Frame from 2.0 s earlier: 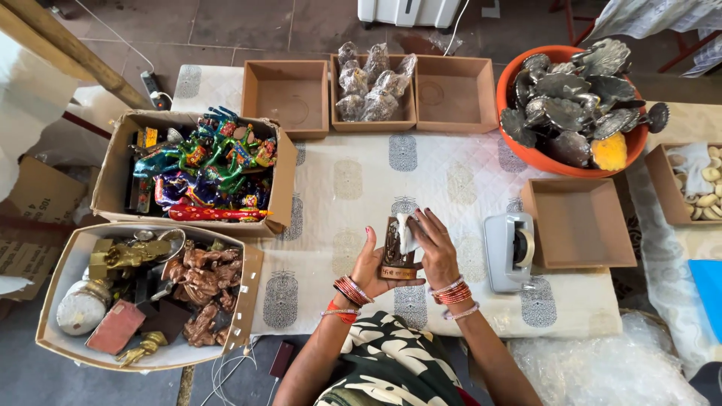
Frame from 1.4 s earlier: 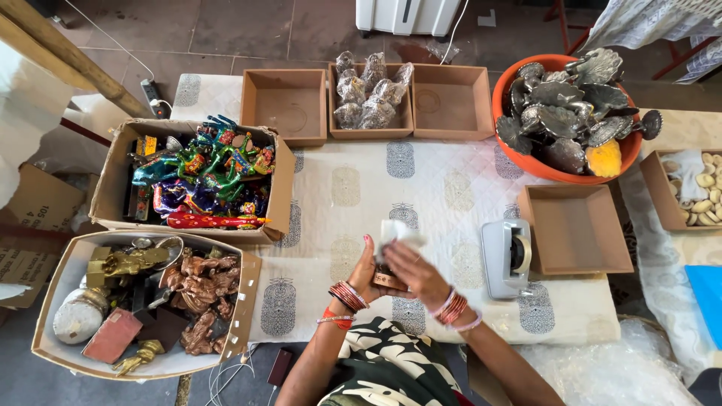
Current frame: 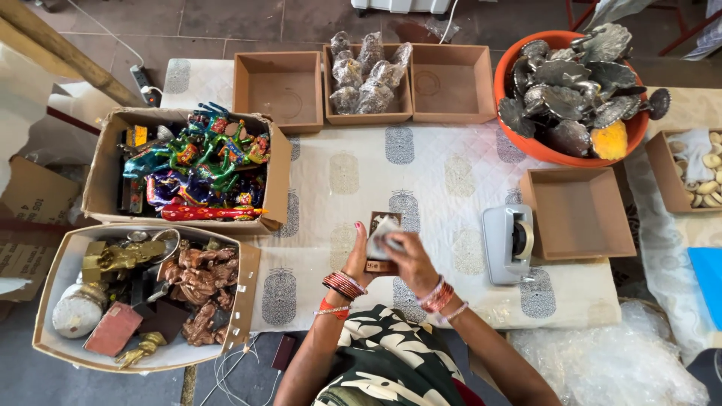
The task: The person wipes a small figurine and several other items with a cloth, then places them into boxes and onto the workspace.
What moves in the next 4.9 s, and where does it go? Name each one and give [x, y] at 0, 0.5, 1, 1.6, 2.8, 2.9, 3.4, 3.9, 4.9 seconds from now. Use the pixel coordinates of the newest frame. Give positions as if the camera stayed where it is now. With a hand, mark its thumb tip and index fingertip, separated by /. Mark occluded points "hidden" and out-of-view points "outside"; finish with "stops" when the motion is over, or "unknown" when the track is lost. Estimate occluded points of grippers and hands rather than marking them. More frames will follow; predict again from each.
white wiping cloth: [382, 237] [379, 233] [378, 245] [379, 243] [384, 216] [379, 225] [375, 238] [376, 236] [371, 240]
left hand: [356, 224]/[392, 231] [351, 220]/[387, 230] [350, 220]/[388, 226] [354, 220]/[394, 228] [359, 223]/[400, 233] [352, 223]/[395, 227] [345, 218]/[387, 216] [342, 219]/[385, 218] [346, 218]/[382, 224]
right hand: [389, 248]/[374, 242] [389, 251]/[370, 246] [393, 262]/[370, 252] [387, 253]/[372, 250] [404, 226]/[385, 209] [395, 243]/[369, 234] [389, 248]/[368, 239] [386, 249]/[367, 241] [392, 255]/[368, 247]

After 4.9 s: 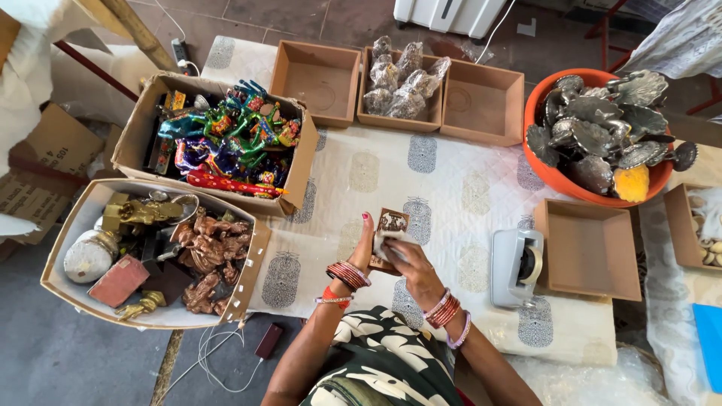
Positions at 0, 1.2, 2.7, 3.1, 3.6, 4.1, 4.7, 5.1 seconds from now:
small brown carved figurine: [389, 239] [399, 255] [388, 240] [392, 239] [394, 241] [397, 244] [390, 241] [389, 253]
white wiping cloth: [387, 242] [401, 220] [380, 256] [382, 260] [385, 259] [393, 240] [394, 245] [387, 232]
left hand: [364, 217]/[397, 230] [378, 224]/[399, 226] [364, 225]/[399, 229] [367, 224]/[402, 227] [370, 224]/[402, 228] [369, 224]/[401, 226] [363, 220]/[398, 234] [373, 224]/[394, 228]
right hand: [404, 260]/[383, 248] [414, 241]/[400, 222] [390, 269]/[378, 260] [397, 271]/[382, 262] [397, 273]/[385, 264] [397, 267]/[387, 245] [397, 272]/[390, 247] [400, 257]/[394, 229]

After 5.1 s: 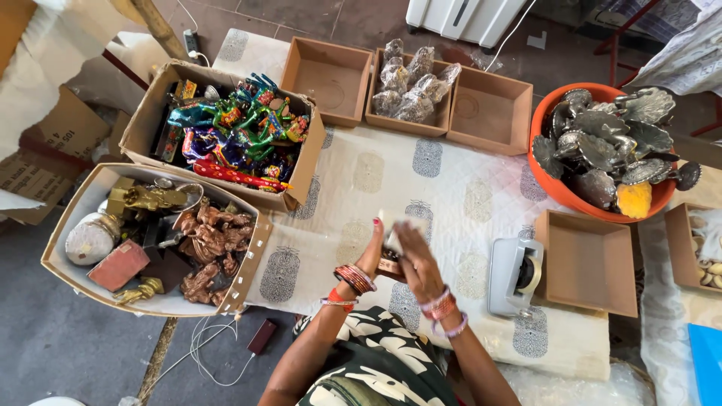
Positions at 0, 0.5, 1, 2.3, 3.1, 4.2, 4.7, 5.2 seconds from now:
small brown carved figurine: [393, 253] [394, 255] [400, 243] [400, 238] stops
white wiping cloth: [393, 231] [402, 237] [428, 233] [404, 206] [397, 247] [409, 250] [402, 255] [402, 243]
left hand: [378, 223]/[398, 228] [376, 224]/[394, 224] [380, 225]/[411, 242] [381, 224]/[410, 229] [367, 219]/[410, 228] [375, 221]/[413, 234] [372, 223]/[413, 248] [380, 226]/[408, 231]
right hand: [404, 257]/[400, 229] [407, 259]/[397, 234] [423, 253]/[429, 241] [411, 230]/[420, 202] [406, 266]/[398, 255] [405, 269]/[401, 257] [396, 275]/[395, 266] [406, 265]/[412, 242]

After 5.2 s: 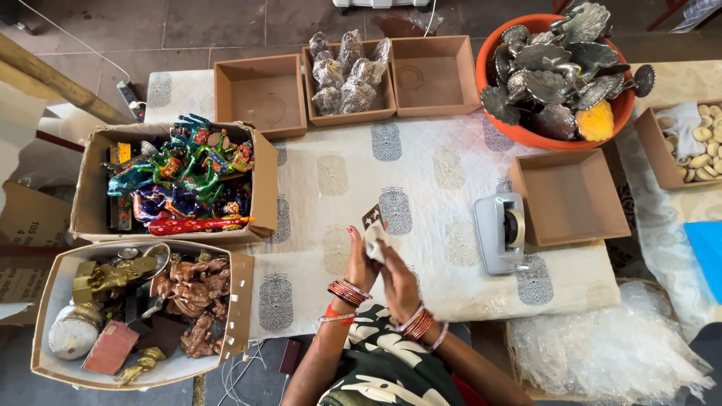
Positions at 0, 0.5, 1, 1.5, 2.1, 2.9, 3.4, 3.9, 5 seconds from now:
small brown carved figurine: [375, 230] [367, 225] [367, 222] [365, 224] [383, 221] [392, 213] [386, 216] [405, 219] [410, 226]
white wiping cloth: [376, 240] [369, 234] [370, 225] [367, 235] [403, 215] [405, 219] [391, 232] [403, 235] [414, 244]
left hand: [352, 229]/[383, 224] [341, 226]/[370, 221] [341, 221]/[373, 225] [338, 210]/[371, 222] [363, 198]/[368, 206] [367, 201]/[365, 197] [361, 212]/[395, 214] [375, 210]/[421, 227] [383, 213]/[417, 222]
right hand: [385, 261]/[385, 237] [371, 257]/[368, 231] [372, 251]/[370, 224] [368, 261]/[365, 234] [399, 245]/[392, 218] [413, 244]/[403, 223] [390, 256]/[389, 242] [413, 252]/[409, 238] [404, 267]/[401, 251]

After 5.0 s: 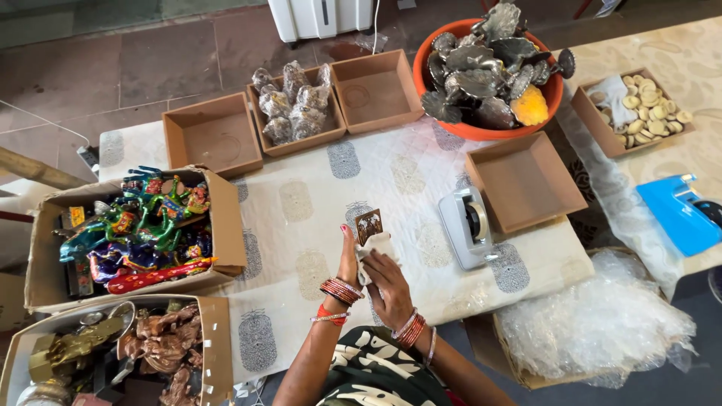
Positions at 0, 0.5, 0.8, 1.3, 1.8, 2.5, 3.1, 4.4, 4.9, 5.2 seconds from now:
small brown carved figurine: [371, 235] [360, 237] [360, 247] [354, 244] [352, 246] [364, 249] [365, 257] [362, 255] [361, 253] [367, 258]
white wiping cloth: [375, 251] [349, 242] [406, 233] [376, 255] [350, 263] [358, 255] [363, 238] [366, 239] [362, 242] [361, 226]
left hand: [341, 227]/[378, 229] [330, 229]/[359, 225] [331, 230]/[366, 231] [344, 234]/[345, 233] [327, 237]/[364, 233] [341, 238]/[368, 232] [339, 237]/[368, 228] [343, 237]/[370, 233] stops
right hand: [369, 276]/[363, 260] [359, 258]/[350, 235] [407, 239]/[408, 249] [379, 271]/[370, 260] [359, 289]/[351, 268] [367, 262]/[358, 240] [371, 242]/[367, 218] [369, 266]/[365, 240] [365, 268]/[361, 242] [376, 237]/[371, 219]

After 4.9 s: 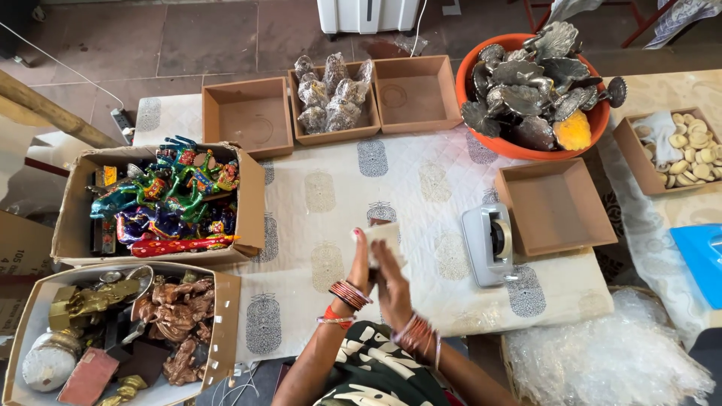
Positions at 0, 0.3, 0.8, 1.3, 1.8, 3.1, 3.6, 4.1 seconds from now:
white wiping cloth: [381, 240] [380, 224] [381, 240] [383, 237] [399, 228] [390, 228] [394, 218] [400, 207]
left hand: [358, 233]/[384, 236] [359, 236]/[383, 235] [366, 240]/[384, 237] [374, 241]/[392, 244] [370, 238]/[390, 240] [366, 236]/[381, 244] [367, 238]/[384, 237] [374, 236]/[394, 231]
right hand: [380, 267]/[381, 240] [394, 237]/[392, 218] [376, 265]/[373, 243] [384, 256]/[384, 243] [414, 233]/[411, 233] [383, 239]/[385, 244] [385, 226]/[385, 234] [392, 215]/[396, 219]

